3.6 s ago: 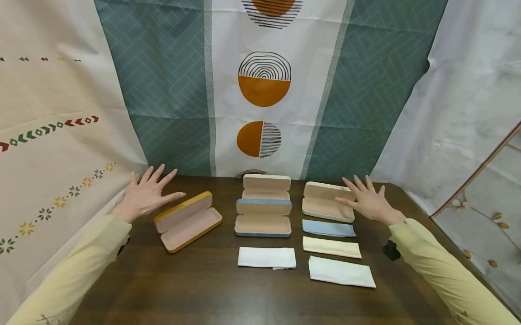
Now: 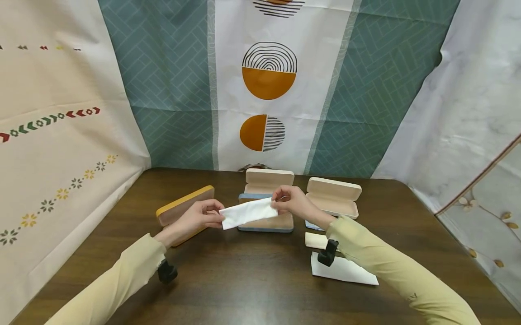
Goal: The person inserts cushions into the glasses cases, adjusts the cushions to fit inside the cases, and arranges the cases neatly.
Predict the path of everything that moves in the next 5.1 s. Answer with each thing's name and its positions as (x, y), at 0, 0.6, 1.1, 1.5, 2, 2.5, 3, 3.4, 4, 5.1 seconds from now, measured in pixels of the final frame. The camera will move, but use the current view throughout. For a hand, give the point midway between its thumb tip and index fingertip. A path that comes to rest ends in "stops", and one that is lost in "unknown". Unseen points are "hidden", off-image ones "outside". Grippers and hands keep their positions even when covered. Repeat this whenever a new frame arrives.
folded white cloth cushion: (248, 213) (224, 207) (204, 214) (197, 217) (193, 219) stops
left hand: (222, 217) (199, 216) (178, 226) (171, 226) (167, 228) (167, 228) (159, 223) (159, 208) (167, 198) (165, 195)
right hand: (270, 204) (242, 194) (223, 199) (215, 204) (214, 208) (212, 208) (211, 199) (207, 193) stops

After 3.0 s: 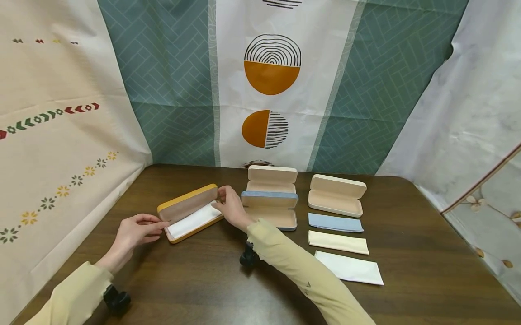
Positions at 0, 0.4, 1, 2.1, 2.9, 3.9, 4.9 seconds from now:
left hand: (161, 222) (161, 206) (168, 196) (166, 193) (167, 197) (166, 199) (166, 201)

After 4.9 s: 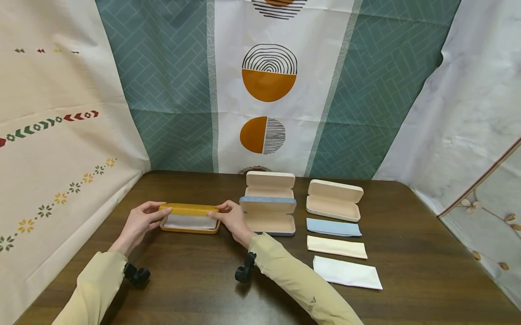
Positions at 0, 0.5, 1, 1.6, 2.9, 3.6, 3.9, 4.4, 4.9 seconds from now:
mustard yellow glasses case: (190, 218) (189, 217) (190, 218) (191, 206) (195, 200) stops
left hand: (165, 207) (164, 209) (164, 214) (168, 203) (170, 183) (211, 166) (244, 174) (296, 210) (315, 248)
right hand: (208, 212) (208, 214) (206, 221) (206, 208) (203, 191) (235, 170) (264, 170) (310, 204) (341, 246)

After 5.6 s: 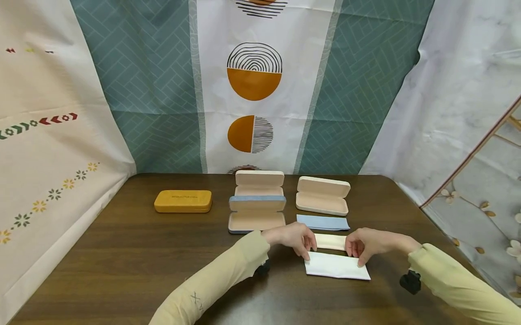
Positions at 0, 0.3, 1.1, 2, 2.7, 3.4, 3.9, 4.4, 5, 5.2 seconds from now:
folded white cloth cushion: (337, 266) (338, 267) (322, 235) (277, 225) (257, 221) stops
left hand: (310, 256) (309, 259) (295, 229) (252, 221) (231, 218) (234, 219) (235, 220) (235, 221) (231, 218) (227, 215)
right hand: (354, 262) (357, 265) (342, 232) (297, 223) (277, 221) (274, 220) (275, 220) (275, 220) (276, 219) (278, 217)

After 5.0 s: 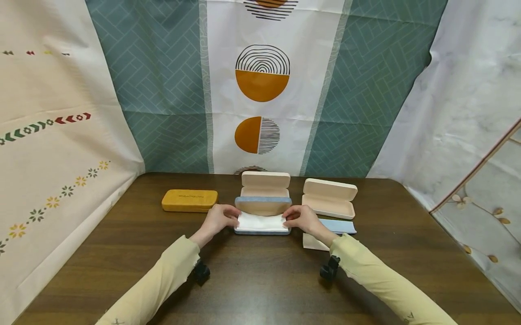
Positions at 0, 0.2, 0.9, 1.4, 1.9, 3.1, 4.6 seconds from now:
left hand: (236, 219) (232, 215) (236, 199) (238, 200) (239, 202) (239, 207) (240, 212)
right hand: (281, 221) (284, 218) (284, 201) (282, 199) (283, 200) (284, 210) (285, 214)

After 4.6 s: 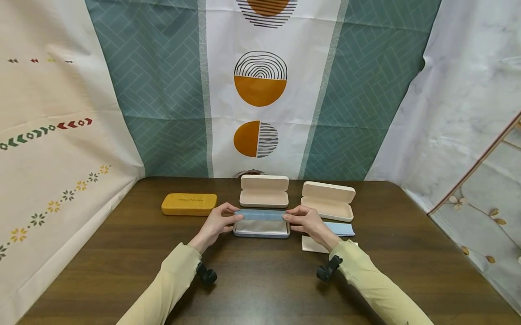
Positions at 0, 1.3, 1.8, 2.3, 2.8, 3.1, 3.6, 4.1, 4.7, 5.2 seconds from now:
blue glasses case: (261, 223) (257, 225) (220, 229) (188, 232) (175, 231) (175, 232) (182, 238) stops
left hand: (239, 214) (231, 227) (194, 232) (161, 234) (147, 235) (147, 235) (164, 211) (235, 201) (296, 233) (302, 237)
right hand: (283, 216) (275, 227) (241, 232) (209, 235) (195, 237) (197, 237) (230, 218) (275, 211) (325, 235) (348, 244)

